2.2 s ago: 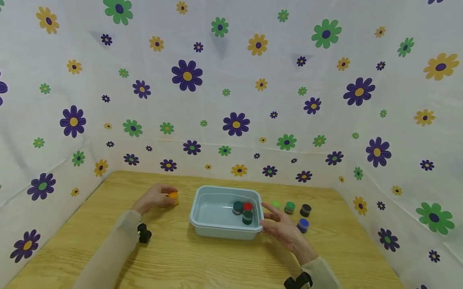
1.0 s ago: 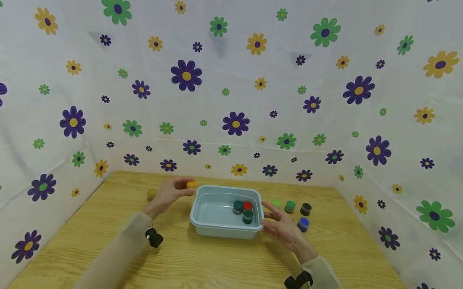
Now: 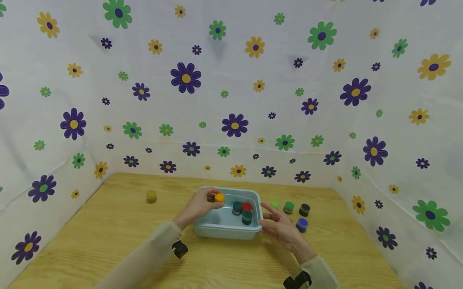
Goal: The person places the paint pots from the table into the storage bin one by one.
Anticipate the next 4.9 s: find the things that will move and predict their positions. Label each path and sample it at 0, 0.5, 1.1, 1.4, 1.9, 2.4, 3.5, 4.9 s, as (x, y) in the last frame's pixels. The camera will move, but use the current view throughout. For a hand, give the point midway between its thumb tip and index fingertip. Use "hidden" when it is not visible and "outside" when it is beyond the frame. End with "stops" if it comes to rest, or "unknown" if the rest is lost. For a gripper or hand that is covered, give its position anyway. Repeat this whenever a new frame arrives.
paint pot with orange lid: (219, 200) (227, 208) (232, 214) (233, 216) (234, 217) stops
left hand: (225, 199) (230, 208) (235, 214) (235, 216) (235, 216) (236, 213) (235, 204) (192, 190)

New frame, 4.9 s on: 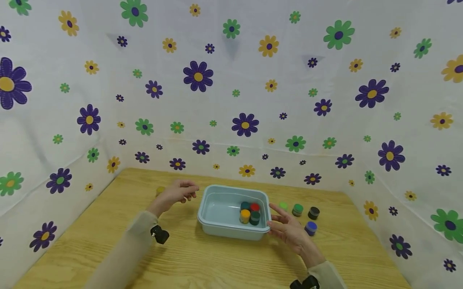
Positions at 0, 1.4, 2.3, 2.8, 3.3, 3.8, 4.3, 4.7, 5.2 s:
paint pot with mustard yellow lid: (161, 192) (161, 192) (162, 197) (166, 193) (178, 190) (187, 190) (194, 187) (202, 183) (221, 191)
left hand: (200, 188) (167, 187) (169, 195) (173, 191) (183, 186) (192, 187) (200, 185) (207, 182) (225, 189)

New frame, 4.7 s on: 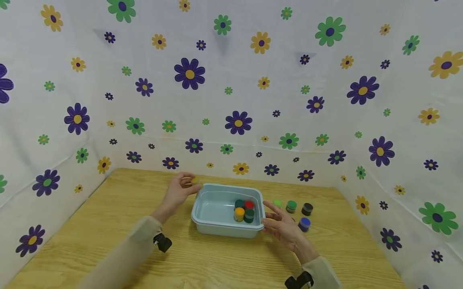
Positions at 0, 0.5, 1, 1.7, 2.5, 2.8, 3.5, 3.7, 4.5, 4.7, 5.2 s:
paint pot with mustard yellow lid: (195, 182) (214, 189) (221, 194) (226, 200) (227, 203) stops
left hand: (201, 180) (219, 187) (226, 192) (230, 198) (231, 201) (230, 203) (230, 203) (230, 202) (229, 194) (226, 187) (217, 185)
right hand: (263, 208) (263, 208) (264, 208) (263, 207) (264, 207) (263, 208) (263, 207) (263, 208) (263, 208) (266, 209) (278, 204)

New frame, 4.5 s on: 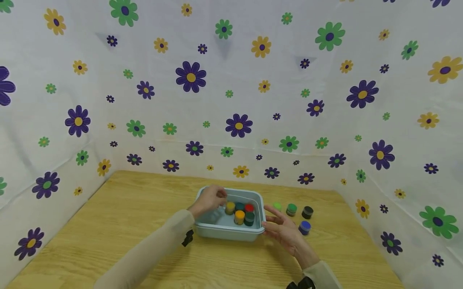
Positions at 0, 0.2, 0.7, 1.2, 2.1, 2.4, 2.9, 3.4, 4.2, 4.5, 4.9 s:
paint pot with magenta lid: hidden hidden hidden (289, 228) (289, 228) (288, 228) (285, 225) (279, 213) (259, 204) (249, 203) (238, 205)
left hand: (229, 197) (226, 190) (217, 188) (203, 193) (201, 201) stops
right hand: (264, 211) (266, 212) (279, 207) (285, 209) (281, 220) (282, 222) (279, 220) (274, 207) (254, 200) (244, 200) (234, 201)

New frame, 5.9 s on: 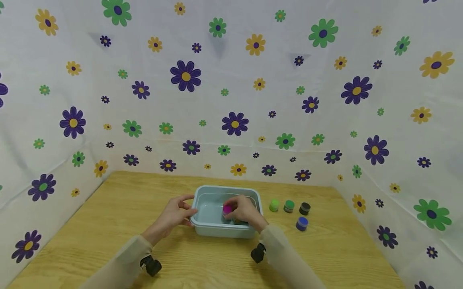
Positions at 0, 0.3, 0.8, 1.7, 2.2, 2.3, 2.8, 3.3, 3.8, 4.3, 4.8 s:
right hand: (225, 210) (225, 211) (226, 210) (239, 200) (255, 196) (259, 195) (273, 198) (288, 205) (295, 211) (297, 218) (296, 218)

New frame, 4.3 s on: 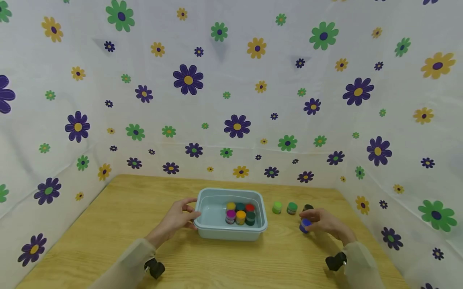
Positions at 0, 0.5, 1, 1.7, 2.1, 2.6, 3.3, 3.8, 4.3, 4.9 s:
paint pot with blue lid: (305, 226) (303, 224) (295, 219) (277, 207) (267, 203) (248, 202) (231, 203) (225, 205) (223, 206) (221, 209)
right hand: (300, 220) (300, 220) (291, 215) (274, 204) (263, 200) (245, 199) (228, 201) (223, 203) stops

